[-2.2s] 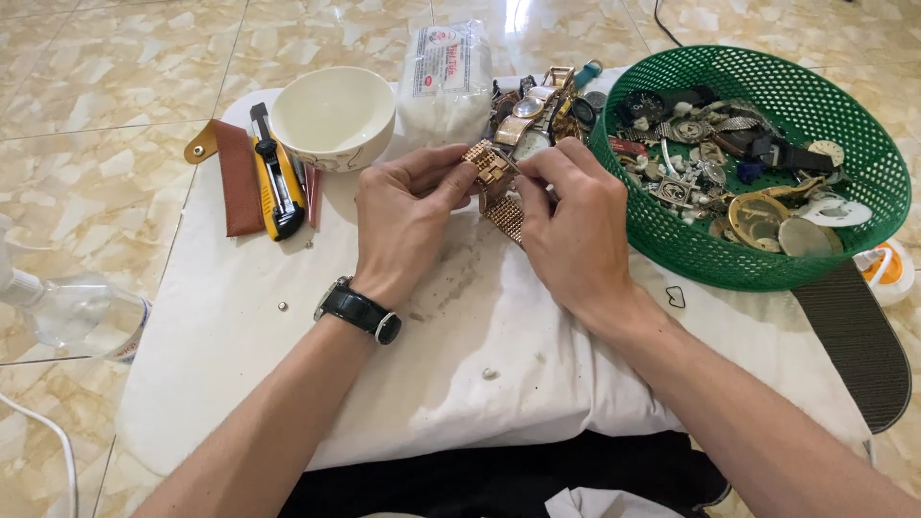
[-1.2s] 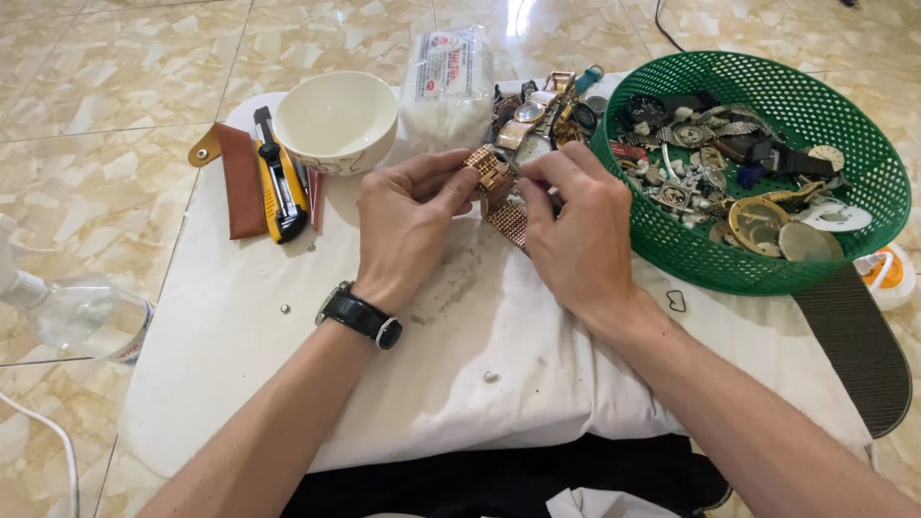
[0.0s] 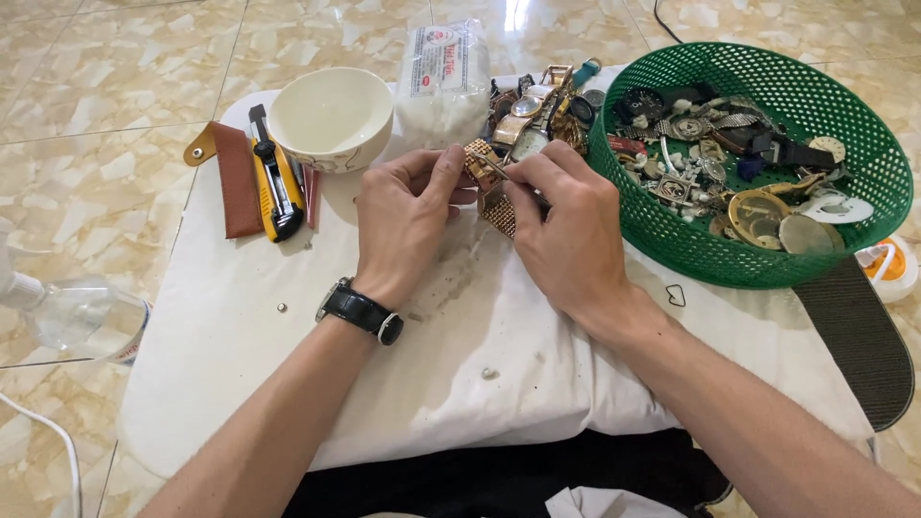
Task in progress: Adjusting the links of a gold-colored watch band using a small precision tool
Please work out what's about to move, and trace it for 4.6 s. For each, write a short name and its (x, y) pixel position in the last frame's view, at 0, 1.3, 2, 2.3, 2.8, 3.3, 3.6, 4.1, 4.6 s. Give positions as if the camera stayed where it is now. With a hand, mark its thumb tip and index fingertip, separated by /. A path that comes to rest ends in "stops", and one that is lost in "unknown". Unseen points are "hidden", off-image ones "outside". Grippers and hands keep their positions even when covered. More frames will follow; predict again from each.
left hand: (462, 147)/(471, 158) (468, 157)/(473, 151) (488, 170)/(478, 159) (484, 169)/(477, 160) stops

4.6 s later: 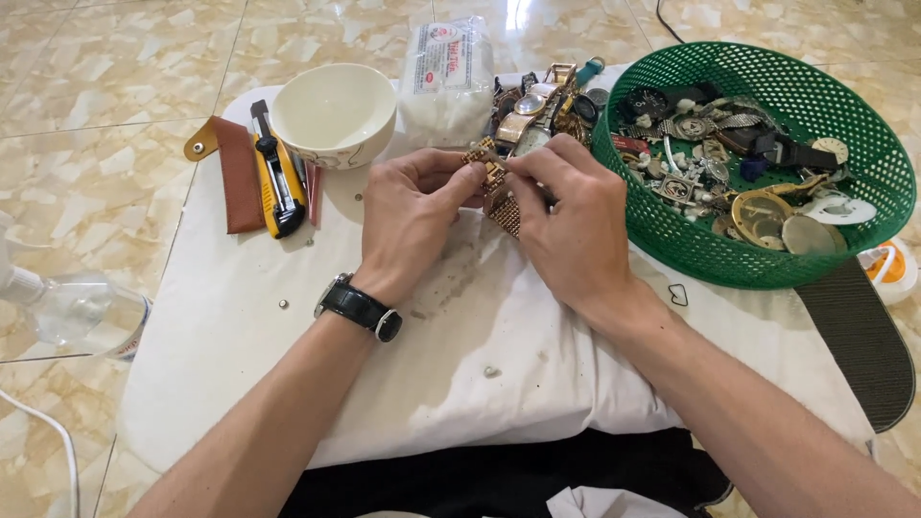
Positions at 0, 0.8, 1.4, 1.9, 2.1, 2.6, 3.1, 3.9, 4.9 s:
left hand: (484, 168)/(483, 159) (472, 164)/(466, 142) (466, 163)/(462, 135) (468, 166)/(466, 137) (466, 163)/(465, 138) (468, 165)/(463, 140) (470, 166)/(466, 140) (476, 164)/(474, 157) (479, 164)/(474, 157)

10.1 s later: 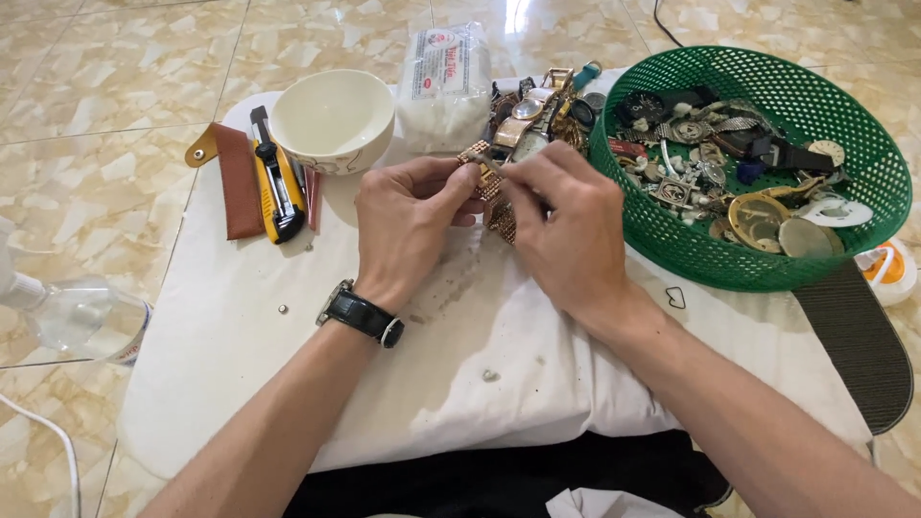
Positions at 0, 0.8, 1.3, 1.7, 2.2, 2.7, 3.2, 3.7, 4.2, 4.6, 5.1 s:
left hand: (474, 167)/(474, 164) (474, 172)/(476, 166) (475, 172)/(475, 165) (475, 168)/(480, 167) (474, 171)/(476, 179) (476, 170)/(476, 177) (474, 171)/(476, 175) (466, 167)/(460, 131) (484, 163)/(479, 138) stops
right hand: (504, 175)/(497, 174) (504, 180)/(496, 180) (517, 176)/(510, 173) (522, 174)/(518, 169) (516, 179)/(509, 175) (513, 185)/(506, 183) (520, 175)/(518, 170) (510, 187)/(503, 180) (507, 192)/(503, 180) (518, 183)/(514, 172) (511, 180)/(507, 169)

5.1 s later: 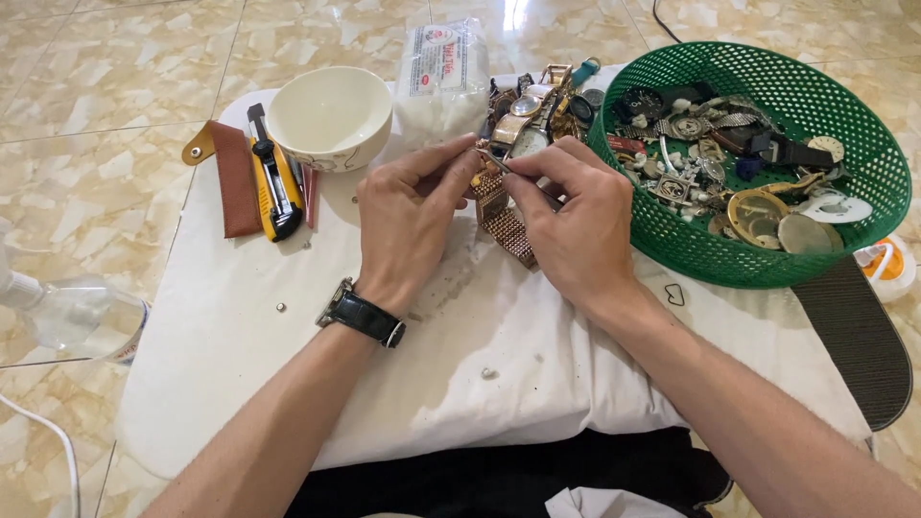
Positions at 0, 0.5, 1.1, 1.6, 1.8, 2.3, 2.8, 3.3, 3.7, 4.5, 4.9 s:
right hand: (508, 175)/(504, 165) (508, 177)/(504, 166) (505, 178)/(498, 170) (512, 183)/(508, 174) (516, 180)/(510, 173) (512, 184)/(507, 185) (511, 180)/(504, 181) stops

